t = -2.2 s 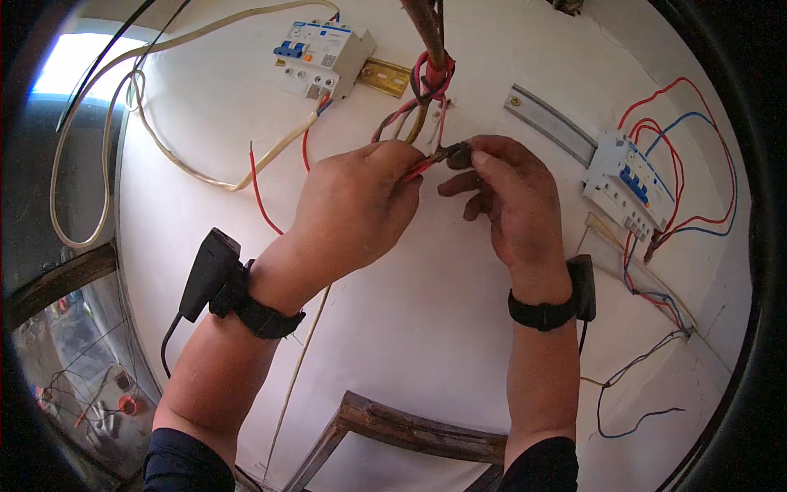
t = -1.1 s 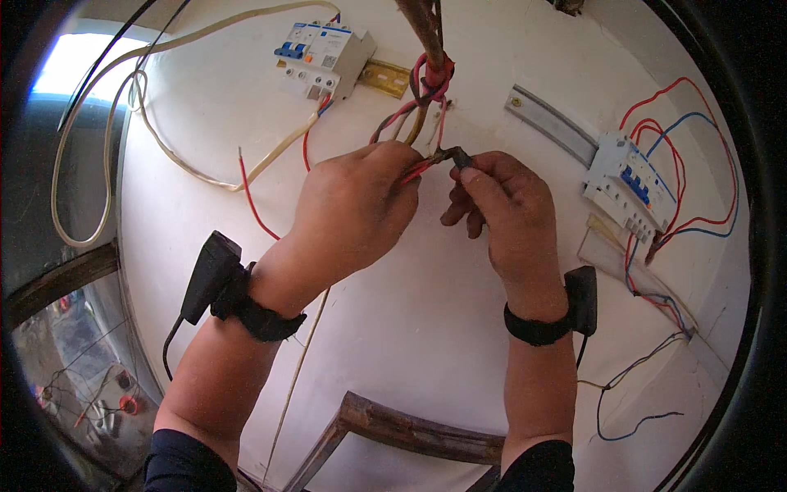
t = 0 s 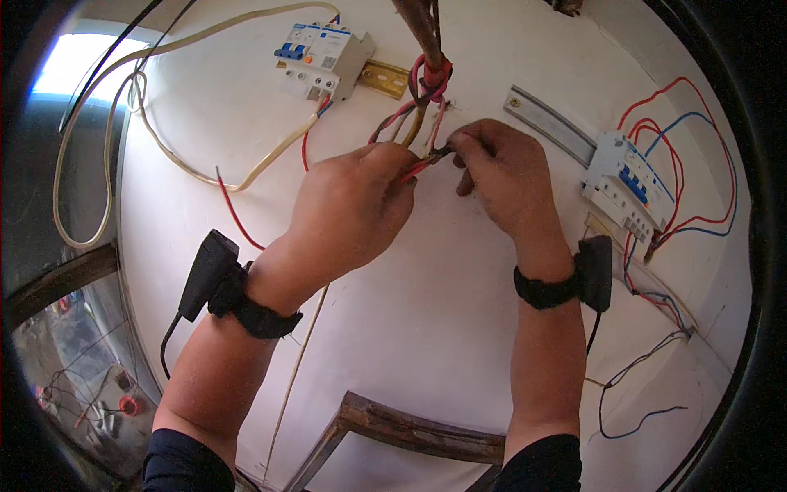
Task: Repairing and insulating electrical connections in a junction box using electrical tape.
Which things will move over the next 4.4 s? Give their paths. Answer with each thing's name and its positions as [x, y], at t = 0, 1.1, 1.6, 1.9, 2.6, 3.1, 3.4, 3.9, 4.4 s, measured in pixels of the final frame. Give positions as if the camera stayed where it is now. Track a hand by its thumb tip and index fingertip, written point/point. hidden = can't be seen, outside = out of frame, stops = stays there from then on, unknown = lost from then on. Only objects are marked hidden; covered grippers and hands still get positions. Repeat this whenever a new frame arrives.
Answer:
strip of black electrical tape: [445, 151] [445, 184] [467, 137] [458, 180] [440, 126] [439, 164] [439, 179] [450, 163] [463, 138]
right hand: [459, 133]/[455, 147] [458, 226]/[466, 222] [495, 117]/[502, 122] [482, 192]/[483, 185] [441, 165]/[457, 114] [439, 174]/[455, 178] [439, 206]/[464, 224] [469, 156]/[488, 171] [461, 141]/[485, 110]

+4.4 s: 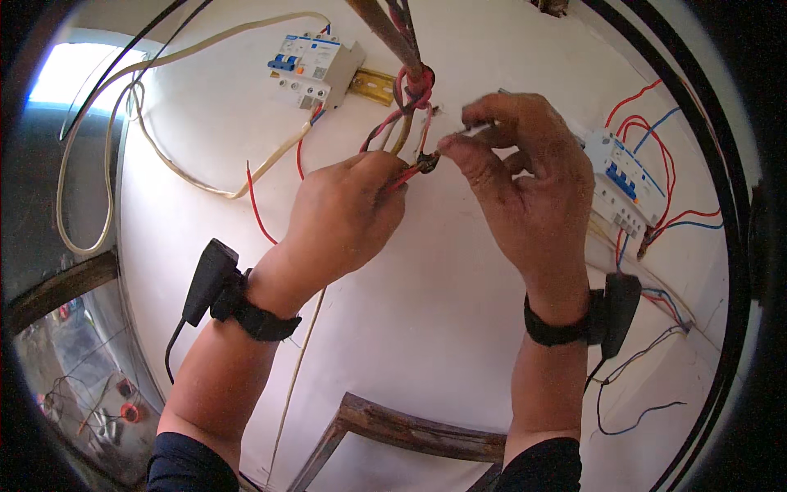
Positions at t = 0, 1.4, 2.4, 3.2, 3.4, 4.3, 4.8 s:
strip of black electrical tape: [450, 140] [424, 223] [418, 217] [409, 256] [382, 295] [311, 426] [300, 477]
left hand: [395, 191]/[396, 170] [397, 202]/[402, 181] [374, 210]/[405, 181] [374, 217]/[394, 185] [359, 231]/[376, 198] [333, 439]/[330, 417] [330, 474]/[328, 445]
right hand: [448, 144]/[470, 112] [426, 204]/[421, 187] [430, 175]/[414, 171] [412, 235]/[400, 231] [395, 280]/[383, 269] [320, 425]/[301, 406] [287, 465]/[282, 462]

